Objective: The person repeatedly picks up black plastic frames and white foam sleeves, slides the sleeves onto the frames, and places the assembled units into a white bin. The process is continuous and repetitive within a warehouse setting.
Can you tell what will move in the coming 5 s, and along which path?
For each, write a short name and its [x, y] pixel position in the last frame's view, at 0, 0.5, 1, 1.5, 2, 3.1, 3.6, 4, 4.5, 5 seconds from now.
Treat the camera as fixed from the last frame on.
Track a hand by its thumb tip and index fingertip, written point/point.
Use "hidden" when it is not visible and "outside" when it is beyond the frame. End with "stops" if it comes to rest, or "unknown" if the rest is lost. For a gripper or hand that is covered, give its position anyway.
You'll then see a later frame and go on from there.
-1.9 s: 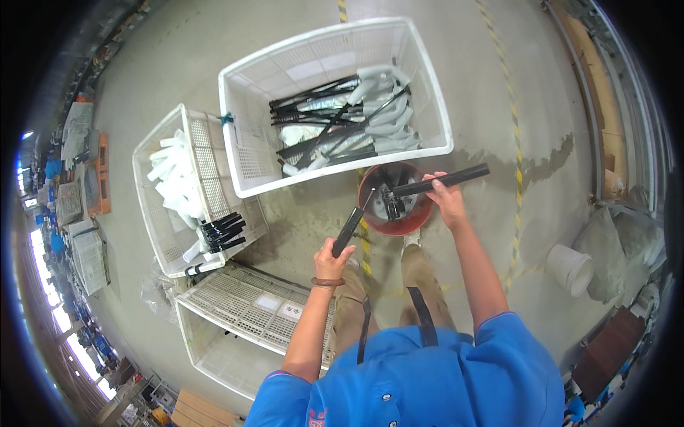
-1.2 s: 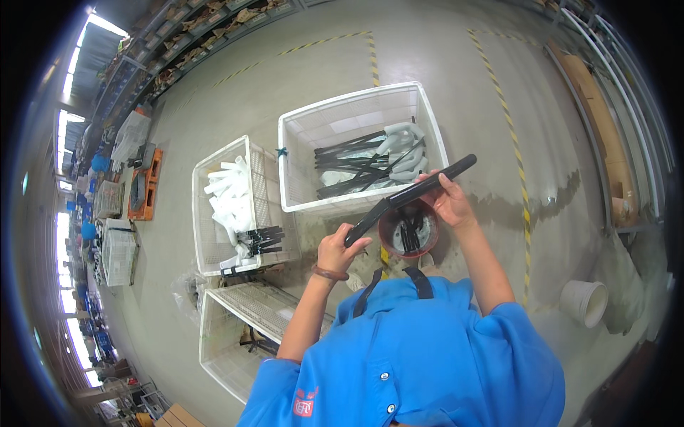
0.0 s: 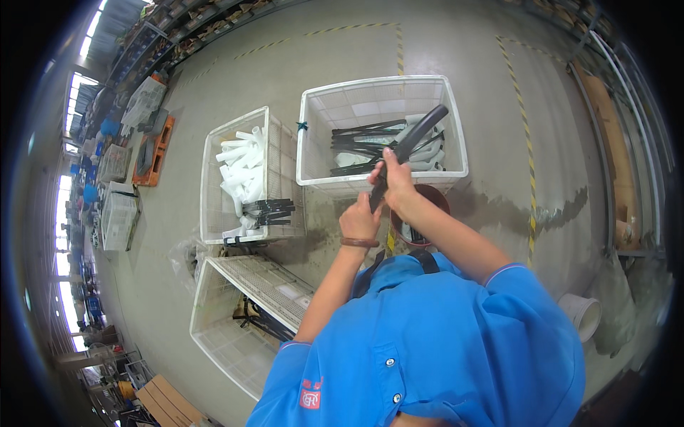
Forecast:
curved black frame bar: [377, 195] [355, 205] [321, 221] [285, 235] [234, 275] [183, 229] [208, 233] [238, 274] [239, 275] [211, 277]
black foam grip tube: [415, 136] [416, 161] [375, 156] [346, 140] [209, 217] [168, 199] [192, 201] [226, 269] [229, 268] [190, 253]
white foam sleeve: hidden hidden hidden hidden hidden hidden hidden hidden [261, 163] [229, 171]
left hand: [380, 201]/[367, 198] [360, 210]/[352, 203] [338, 239]/[327, 219] [304, 268]/[307, 265] [239, 275]/[243, 272] [179, 210]/[185, 214] [203, 206]/[206, 211] [239, 265]/[242, 266] [241, 267]/[243, 268] [210, 265]/[213, 268]
right hand: [383, 149]/[381, 163] [386, 189]/[384, 174] [377, 176]/[374, 159] [333, 162]/[335, 149] [212, 220]/[208, 219] [168, 196]/[165, 202] [206, 206]/[205, 211] [255, 176]/[254, 173] [262, 171]/[260, 170] [244, 153]/[230, 153]

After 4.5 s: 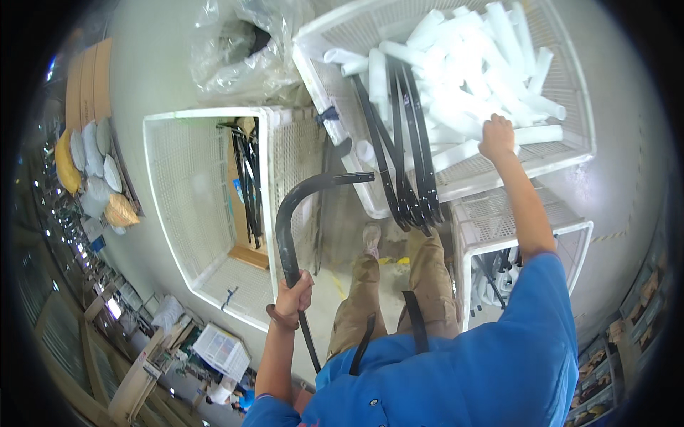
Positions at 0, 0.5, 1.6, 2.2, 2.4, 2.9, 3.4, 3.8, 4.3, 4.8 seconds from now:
curved black frame bar: [296, 295] [266, 331] [328, 398] [359, 417] [356, 417] [334, 416] [321, 421] outside [488, 323] [486, 280]
black foam grip tube: [284, 212] [255, 205] [384, 357] [389, 391] [389, 392] [363, 385] [344, 386] [540, 411] [487, 297] hidden
white foam sleeve: [502, 137] [498, 196] [473, 345] [483, 376] [474, 371] [446, 355] [424, 367] [594, 388] [485, 256] [479, 242]
left hand: [307, 274]/[308, 283] [279, 314]/[279, 321] [354, 412]/[346, 406] outside/[369, 426] outside/[365, 425] outside/[345, 424] outside/[355, 426] outside [353, 303]/[351, 308] [341, 315]/[339, 311]
right hand: [489, 140]/[490, 131] [530, 281]/[543, 264] [432, 426]/outside outside outside outside outside outside/[471, 420] [485, 327]/[489, 325] [476, 293]/[477, 288]

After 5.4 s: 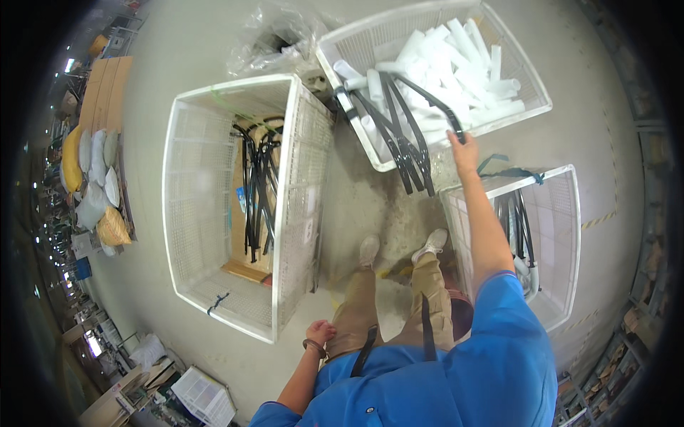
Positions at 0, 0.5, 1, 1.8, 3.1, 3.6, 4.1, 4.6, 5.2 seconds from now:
curved black frame bar: [435, 101] outside [420, 278] [388, 281] [469, 406] [457, 420] [463, 422] outside outside
black foam grip tube: hidden hidden hidden [434, 297] [485, 424] outside outside outside [467, 424]
left hand: [325, 319]/[326, 318] [438, 362]/[479, 342] [421, 290]/[421, 281] [403, 288]/[403, 285] [459, 425]/[471, 413] outside/[459, 426] outside/[478, 420] outside outside
right hand: [448, 130]/[454, 139] outside [450, 340]/[460, 336] [433, 296]/[441, 293] [477, 423]/[493, 423] outside outside outside outside

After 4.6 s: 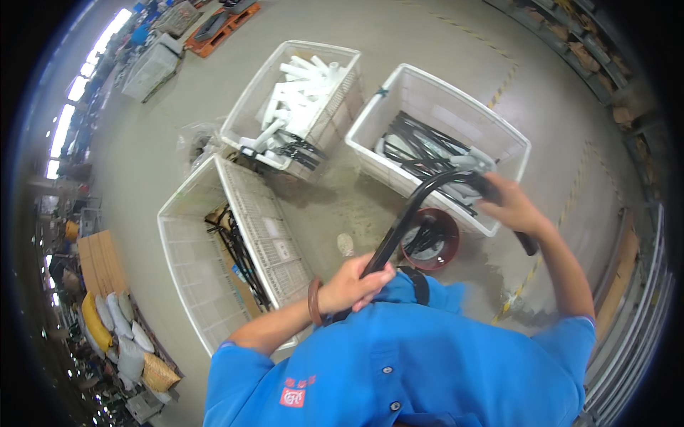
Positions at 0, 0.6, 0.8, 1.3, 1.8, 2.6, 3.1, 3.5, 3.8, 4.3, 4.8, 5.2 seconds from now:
curved black frame bar: [398, 232] [372, 290] [347, 286] [306, 260] [255, 260] [239, 235] [237, 225] [240, 249] [251, 242] [285, 220] [301, 215] [311, 239]
black foam grip tube: [502, 205] [416, 209] [367, 169] [316, 162] [233, 201] [225, 187] [220, 161] [218, 180] [228, 173] [282, 161] [296, 160] [307, 205]
white foam sleeve: hidden hidden hidden hidden hidden [315, 99] [319, 101] [327, 123] [309, 123] [331, 112] [332, 99] [338, 145]
left hand: [393, 274]/[391, 274] [391, 283]/[387, 287] [358, 254]/[357, 255] [290, 210]/[290, 215] [227, 215]/[236, 220] [217, 196]/[230, 191] [208, 180]/[222, 180] [204, 217]/[218, 216] [212, 214]/[229, 216] [263, 189]/[271, 196] [281, 195]/[279, 193] [300, 199]/[302, 196]
right hand: [480, 202]/[480, 181] [386, 259]/[380, 255] [346, 216]/[343, 213] [293, 176]/[288, 171] [270, 125]/[263, 121] [292, 98]/[283, 95] [288, 99]/[270, 88] [287, 129]/[271, 112] [269, 131]/[257, 112] [278, 130]/[264, 126] [313, 101]/[301, 85] [304, 125]/[293, 122]

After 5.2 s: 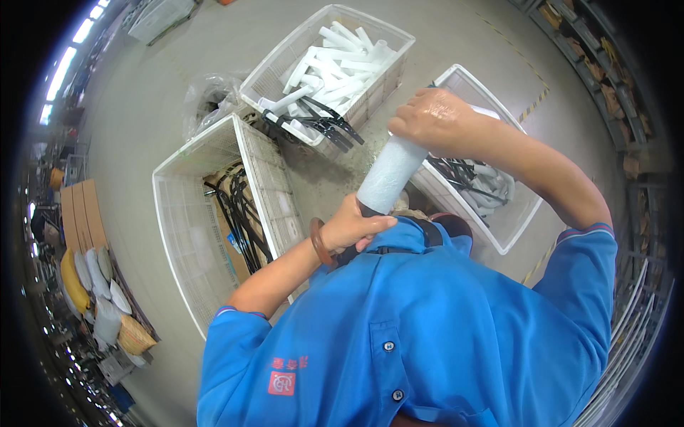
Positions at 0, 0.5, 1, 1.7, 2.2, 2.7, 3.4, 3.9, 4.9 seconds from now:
curved black frame bar: [355, 240] [444, 106] [477, 198] [462, 180] stops
black foam grip tube: [368, 209] [467, 51] [457, 172] hidden hidden hidden [441, 163] [441, 163] hidden
white foam sleeve: [406, 147] [487, 23] [425, 141] stops
curved black frame bar: [329, 112] [329, 112] [329, 112] [328, 118] [356, 76] [437, 172] [369, 223] [375, 224] [461, 210]
black foam grip tube: hidden hidden hidden hidden hidden hidden [420, 243] [433, 238] [528, 258]
left hand: [393, 221]/[388, 213] [527, 64]/[508, 49] [336, 225]/[332, 229] [337, 274]/[336, 276] [313, 283]/[314, 285] [441, 192]/[455, 158] [377, 213]/[367, 210] [386, 218]/[376, 212] [486, 244]/[484, 225]
right hand: [413, 134]/[404, 128] [445, 105]/[444, 74] [474, 181]/[480, 182] [342, 131]/[345, 125] [366, 85]/[378, 84] [451, 176]/[457, 167] [415, 249]/[421, 243] [429, 242]/[433, 235] [523, 264]/[533, 252]

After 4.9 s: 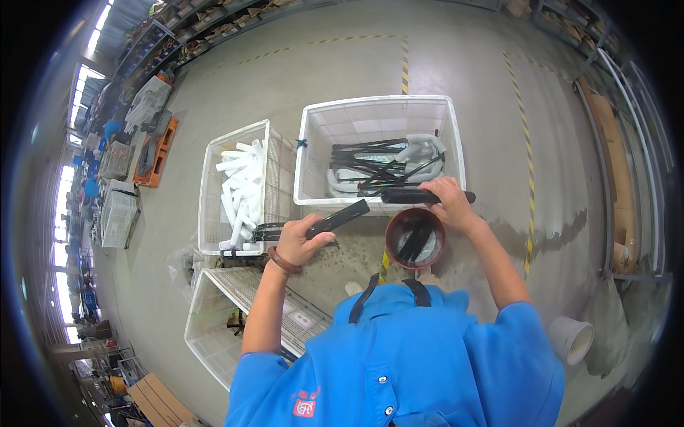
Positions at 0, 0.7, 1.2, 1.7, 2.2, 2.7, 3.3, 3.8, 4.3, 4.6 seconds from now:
curved black frame bar: [326, 224] [353, 261] [327, 250] [333, 270] [301, 329] [226, 326] [220, 306] [242, 301] [204, 278] [208, 290]
black foam grip tube: [427, 196] [442, 239] [425, 228] [424, 180] [318, 232] [232, 246] [218, 278] [252, 307] [206, 270] [200, 261]
white foam sleeve: hidden hidden hidden hidden hidden hidden hidden [267, 197] [230, 192] [219, 192]
left hand: [334, 235]/[325, 224] [362, 270]/[349, 262] [348, 274]/[337, 240] [354, 299]/[360, 291] [331, 305]/[339, 305] [246, 294]/[253, 292] [233, 294]/[237, 297] [261, 307]/[263, 308] [220, 280]/[222, 283] [219, 281]/[221, 285]
right hand: [432, 205]/[423, 188] [412, 258]/[397, 246] [399, 254]/[396, 234] [402, 194]/[404, 175] [328, 288]/[324, 287] [248, 274]/[247, 271] [214, 260]/[206, 267] [266, 201]/[265, 200] [230, 203]/[222, 198] [219, 207]/[206, 201]

